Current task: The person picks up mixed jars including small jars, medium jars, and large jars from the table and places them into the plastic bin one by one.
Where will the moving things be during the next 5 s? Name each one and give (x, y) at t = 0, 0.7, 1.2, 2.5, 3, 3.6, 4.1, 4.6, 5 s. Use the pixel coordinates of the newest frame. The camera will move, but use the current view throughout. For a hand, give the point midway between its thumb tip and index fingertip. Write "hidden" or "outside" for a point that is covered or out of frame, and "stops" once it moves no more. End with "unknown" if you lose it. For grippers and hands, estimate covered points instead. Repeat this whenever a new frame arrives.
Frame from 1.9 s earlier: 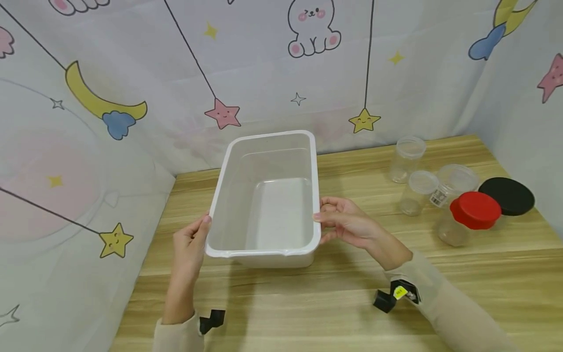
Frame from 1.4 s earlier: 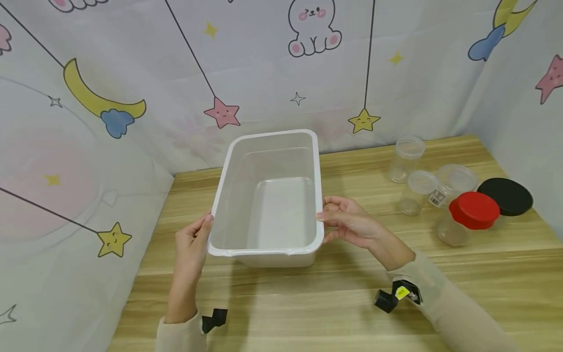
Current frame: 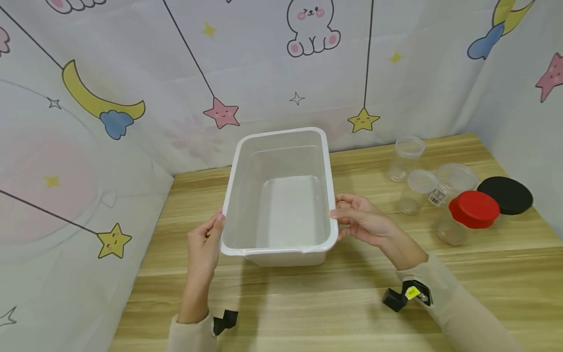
white plastic bin: (281, 197) (281, 195) (281, 196) (283, 196) (286, 197) (291, 196) (294, 196) (298, 195) (301, 195)
left hand: (220, 212) (220, 212) (220, 212) (221, 213) (224, 214) (228, 212) (231, 213) (236, 212) (238, 212)
right hand: (324, 210) (325, 209) (325, 210) (326, 209) (329, 208) (334, 208) (337, 207) (341, 206) (344, 205)

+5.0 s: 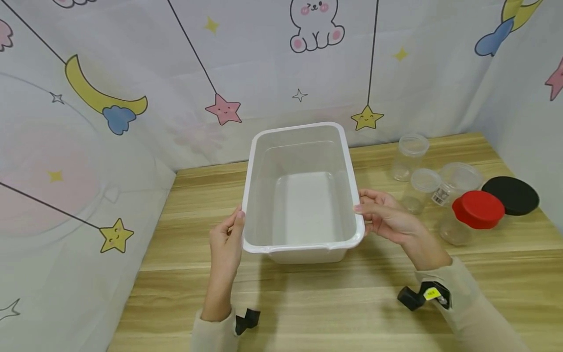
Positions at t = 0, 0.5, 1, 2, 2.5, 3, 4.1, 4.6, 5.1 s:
white plastic bin: (303, 193) (307, 192) (310, 192) (316, 191) (319, 191) (322, 192) stops
left hand: (239, 209) (242, 208) (245, 207) (252, 207) (255, 207) (257, 207) (261, 207) (259, 201) (260, 193)
right hand: (345, 204) (349, 204) (354, 203) (359, 202) (363, 200) (367, 201) stops

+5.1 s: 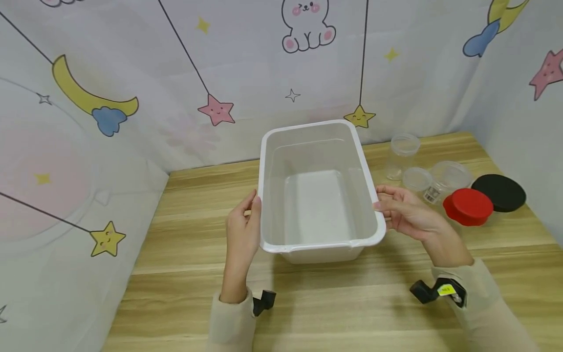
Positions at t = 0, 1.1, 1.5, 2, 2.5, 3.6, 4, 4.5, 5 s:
right hand: (364, 200) (364, 201) (368, 200) (390, 194) (416, 190) (452, 196) (452, 198) stops

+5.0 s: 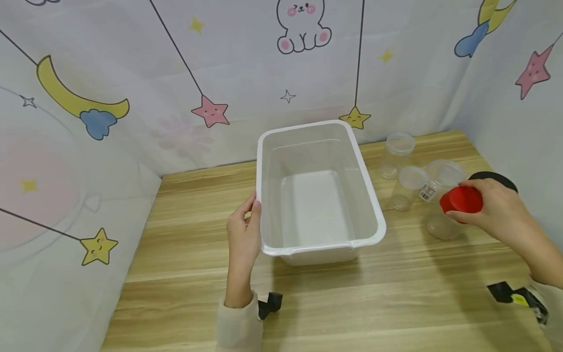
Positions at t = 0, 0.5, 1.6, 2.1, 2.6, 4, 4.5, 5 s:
clear jar with red lid: (453, 212) (454, 212) (461, 209) (463, 206) (473, 204) (491, 182) (491, 169) (480, 157)
right hand: (449, 200) (449, 199) (455, 195) (459, 192) (467, 189) (486, 158) (486, 145) (478, 136)

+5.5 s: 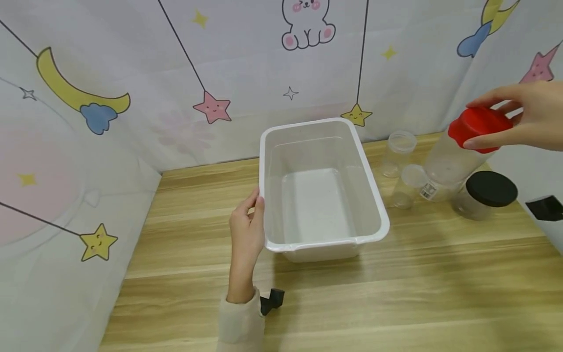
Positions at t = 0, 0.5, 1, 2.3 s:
clear jar with red lid: (465, 147) (450, 138) (439, 132) (411, 111)
right hand: (464, 126) (446, 123) (432, 118) (404, 95)

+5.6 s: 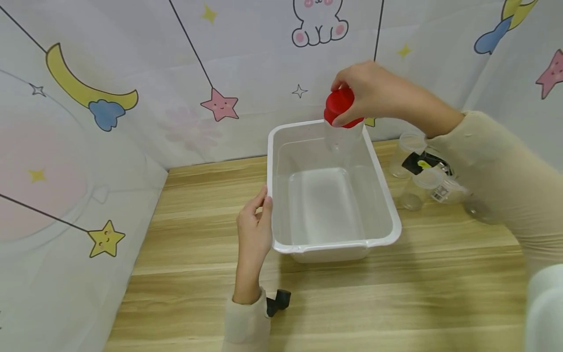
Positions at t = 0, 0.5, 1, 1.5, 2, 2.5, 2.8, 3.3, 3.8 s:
clear jar with red lid: (340, 122) (336, 124) (330, 126) (324, 130) (318, 137) (312, 143) (309, 147) (305, 151) (302, 154)
right hand: (328, 109) (322, 112) (317, 115) (312, 118) unknown

